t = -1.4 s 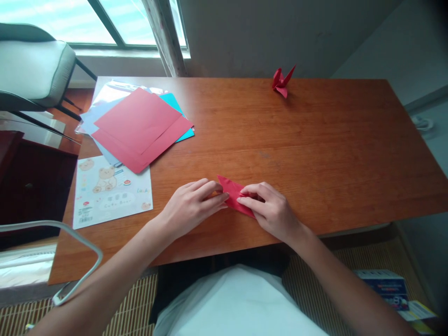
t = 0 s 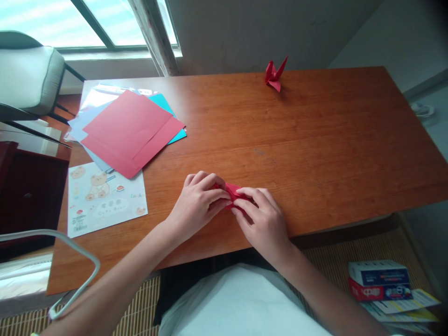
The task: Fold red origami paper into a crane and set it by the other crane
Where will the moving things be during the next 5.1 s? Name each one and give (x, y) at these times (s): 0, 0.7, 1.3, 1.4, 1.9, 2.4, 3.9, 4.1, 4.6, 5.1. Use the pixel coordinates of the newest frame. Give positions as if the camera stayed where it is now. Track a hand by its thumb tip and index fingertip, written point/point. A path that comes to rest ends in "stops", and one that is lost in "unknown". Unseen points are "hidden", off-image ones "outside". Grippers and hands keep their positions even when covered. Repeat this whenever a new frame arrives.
left hand: (231, 200)/(231, 201) (227, 200)/(227, 201) (227, 199)/(225, 203) (227, 199)/(225, 203) (227, 198)/(224, 203) (227, 198)/(224, 203) (217, 201)/(224, 198) (214, 203)/(224, 196) (229, 222)/(232, 202) (224, 215)/(230, 201)
right hand: (237, 208)/(231, 204) (243, 198)/(238, 201) (240, 196)/(241, 200) (240, 196)/(241, 200) (242, 195)/(244, 200) (241, 195)/(243, 199) (247, 193)/(244, 193) (247, 193)/(243, 193) (249, 210)/(234, 199) (243, 197)/(227, 190)

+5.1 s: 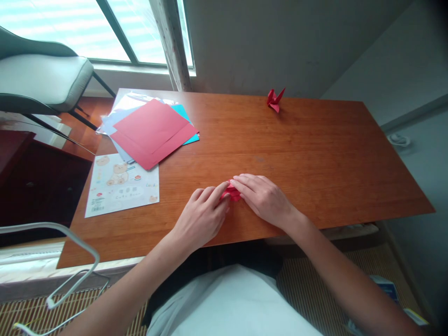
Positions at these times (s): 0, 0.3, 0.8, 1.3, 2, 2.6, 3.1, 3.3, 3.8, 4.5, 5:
left hand: (226, 208)/(232, 198) (222, 199)/(233, 191) (226, 194)/(232, 191) (231, 190)/(237, 188) (230, 188)/(236, 182) (228, 187)/(231, 182) (231, 194)/(234, 192) (231, 197)/(236, 195) (231, 206)/(238, 200) (231, 200)/(237, 197) (235, 195)/(236, 197)
right hand: (243, 194)/(230, 187) (244, 192)/(230, 189) (244, 194)/(236, 192) (243, 186)/(237, 192) (241, 185)/(237, 183) (240, 179)/(240, 185) (245, 195)/(239, 188) (248, 200)/(240, 199) (248, 202)/(238, 202) (246, 201)/(239, 200) (243, 196)/(241, 198)

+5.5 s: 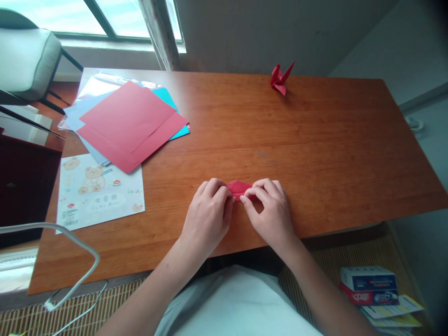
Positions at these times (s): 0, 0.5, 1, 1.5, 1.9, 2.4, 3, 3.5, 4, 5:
left hand: (231, 196)/(231, 201) (230, 195)/(230, 202) (230, 195)/(231, 202) (230, 196)/(232, 202) (231, 196)/(233, 202) (232, 195)/(233, 200) (232, 196)/(233, 200) (233, 196)/(233, 199) (208, 196)/(210, 192) (242, 234)/(238, 203)
right hand: (245, 197)/(246, 201) (244, 196)/(247, 200) (244, 197)/(247, 199) (245, 197)/(247, 200) (245, 197)/(246, 199) (245, 197)/(246, 199) (251, 196)/(250, 196) (242, 195)/(244, 194) (241, 194)/(245, 195) (245, 194)/(242, 181)

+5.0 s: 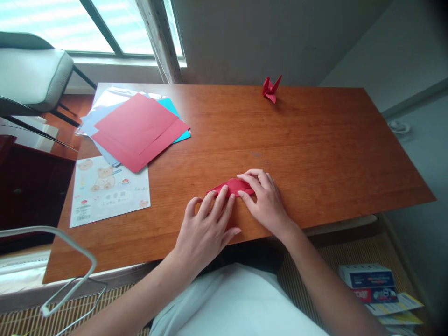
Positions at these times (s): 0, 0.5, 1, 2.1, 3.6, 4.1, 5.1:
folded red origami paper: (233, 188) (233, 192) (237, 188) (227, 195) (228, 192) (229, 191) (235, 192)
left hand: (239, 227)/(235, 198) (236, 215)/(232, 194) (228, 204)/(238, 194) (221, 207)/(228, 202) (223, 200)/(228, 199) stops
right hand: (241, 191)/(238, 178) (241, 204)/(238, 200) (240, 205)/(233, 203) (233, 206)/(226, 195) (233, 197)/(233, 200) (234, 197)/(234, 200) (255, 192)/(252, 190)

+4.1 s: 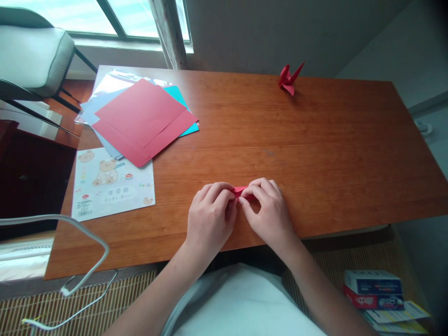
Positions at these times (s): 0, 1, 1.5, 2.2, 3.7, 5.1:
folded red origami paper: (239, 191) (245, 193) (237, 192) (240, 193) (231, 186) (239, 136)
left hand: (234, 198)/(236, 202) (232, 197)/(236, 201) (228, 201)/(237, 198) (226, 200)/(235, 197) (217, 206)/(208, 195) (244, 143)/(238, 146)
right hand: (244, 198)/(244, 201) (267, 194)/(264, 191) (242, 195)/(244, 200) (248, 199)/(248, 198) (239, 194)/(240, 192) (245, 139)/(246, 140)

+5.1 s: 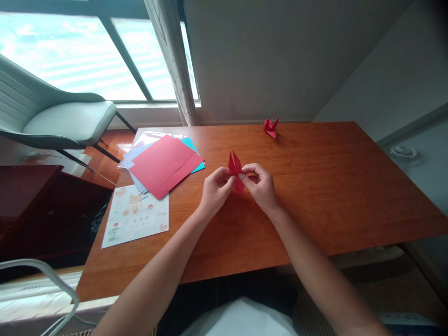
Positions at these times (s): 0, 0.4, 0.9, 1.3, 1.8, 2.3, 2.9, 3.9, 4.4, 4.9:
folded red origami paper: (236, 172) (234, 169) (233, 169) (235, 173) (239, 172) (239, 171) (238, 173) (245, 195) (237, 182) (231, 176)
left hand: (239, 177)/(235, 179) (235, 180)/(237, 181) (233, 180)/(239, 178) (234, 181)/(239, 180) (239, 178)/(235, 175) (240, 178)/(229, 174) (239, 178)/(234, 173) (253, 190)/(249, 196) (241, 178)/(242, 182) (234, 176)/(232, 175)
right hand: (240, 174)/(241, 174) (240, 178)/(236, 177) (240, 179)/(233, 173) (242, 180)/(234, 176) (240, 177)/(237, 176) (239, 177)/(236, 175) (239, 178)/(238, 176) (242, 176)/(246, 188) (249, 170)/(240, 182) (235, 185)/(235, 183)

